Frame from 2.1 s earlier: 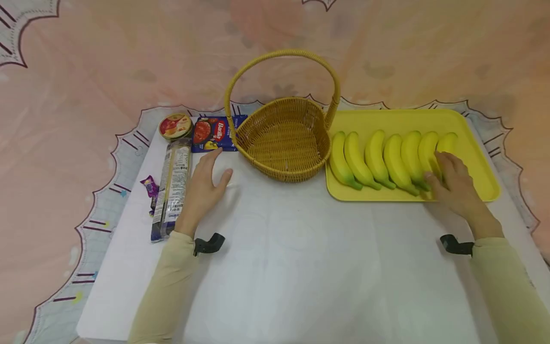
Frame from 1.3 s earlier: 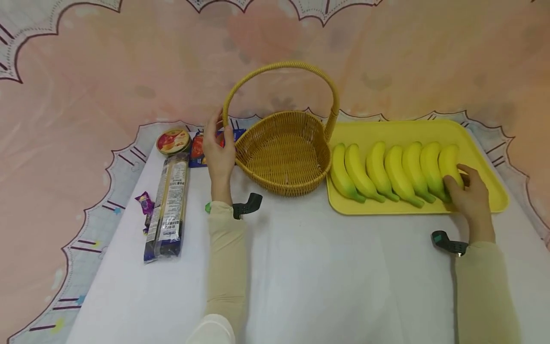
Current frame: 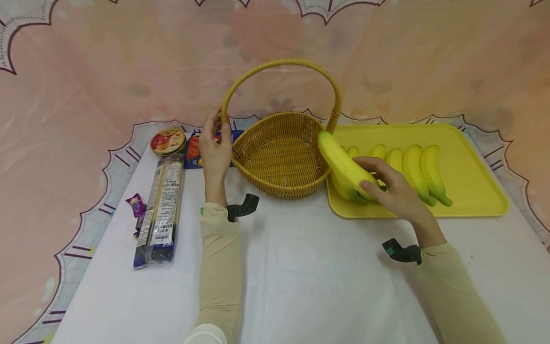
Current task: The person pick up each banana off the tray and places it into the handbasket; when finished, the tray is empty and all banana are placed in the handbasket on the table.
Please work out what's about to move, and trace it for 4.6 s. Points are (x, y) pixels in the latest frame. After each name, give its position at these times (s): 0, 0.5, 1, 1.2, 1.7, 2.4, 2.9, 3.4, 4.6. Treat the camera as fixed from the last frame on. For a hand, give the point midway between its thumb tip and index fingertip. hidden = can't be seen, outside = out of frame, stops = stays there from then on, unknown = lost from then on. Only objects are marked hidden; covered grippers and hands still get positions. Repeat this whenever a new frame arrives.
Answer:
yellow banana: (345, 166) (279, 159) (261, 172) (267, 174) stops
yellow banana: (431, 173) (431, 173) (431, 173) (431, 173) (428, 165) (420, 162) (360, 161) (291, 154) (276, 164)
yellow banana: (413, 172) (413, 172) (413, 172) (413, 172) (413, 172) (413, 172) (413, 172) (413, 172) (401, 163)
right hand: (351, 170) (282, 164) (268, 169) (303, 155) (417, 161) (419, 161) (362, 164) (292, 158) (385, 153)

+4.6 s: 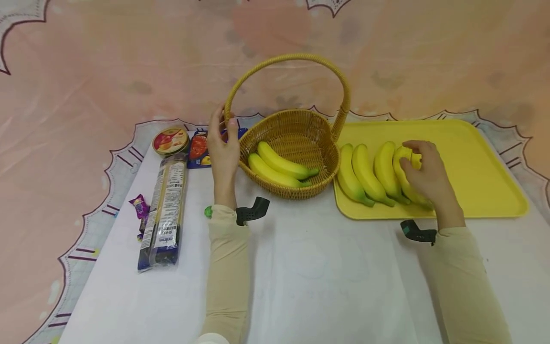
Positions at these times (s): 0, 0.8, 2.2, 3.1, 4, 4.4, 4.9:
yellow banana: (416, 162) (417, 166) (287, 152) (295, 151) stops
yellow banana: (403, 175) (403, 175) (403, 175) (408, 169) (302, 159) (271, 161) (275, 163)
right hand: (396, 151) (420, 170) (292, 148) (401, 171) (297, 166) (264, 167) (284, 163)

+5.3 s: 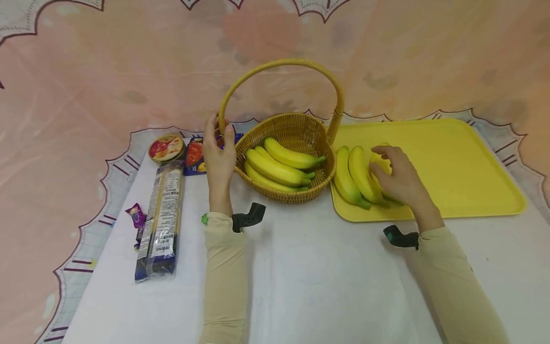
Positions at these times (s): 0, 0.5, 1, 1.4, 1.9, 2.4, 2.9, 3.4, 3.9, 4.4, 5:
yellow banana: (380, 167) (382, 167) (335, 169) (294, 158) (270, 161) (276, 163) stops
yellow banana: (362, 176) (362, 176) (362, 176) (362, 176) (362, 176) (362, 176) (361, 169) (366, 174) (317, 150) (284, 149) (280, 149)
right hand: (364, 158) (384, 167) (341, 169) (296, 162) (274, 166) (293, 159) (355, 171) (367, 176) (320, 157) (284, 152) (287, 147)

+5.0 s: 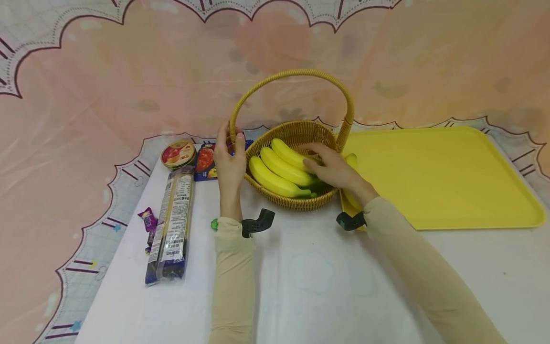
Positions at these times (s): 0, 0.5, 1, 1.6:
yellow banana: (352, 162) (352, 188) (366, 182) (321, 149)
right hand: (297, 154) (341, 171) (367, 188) (329, 150)

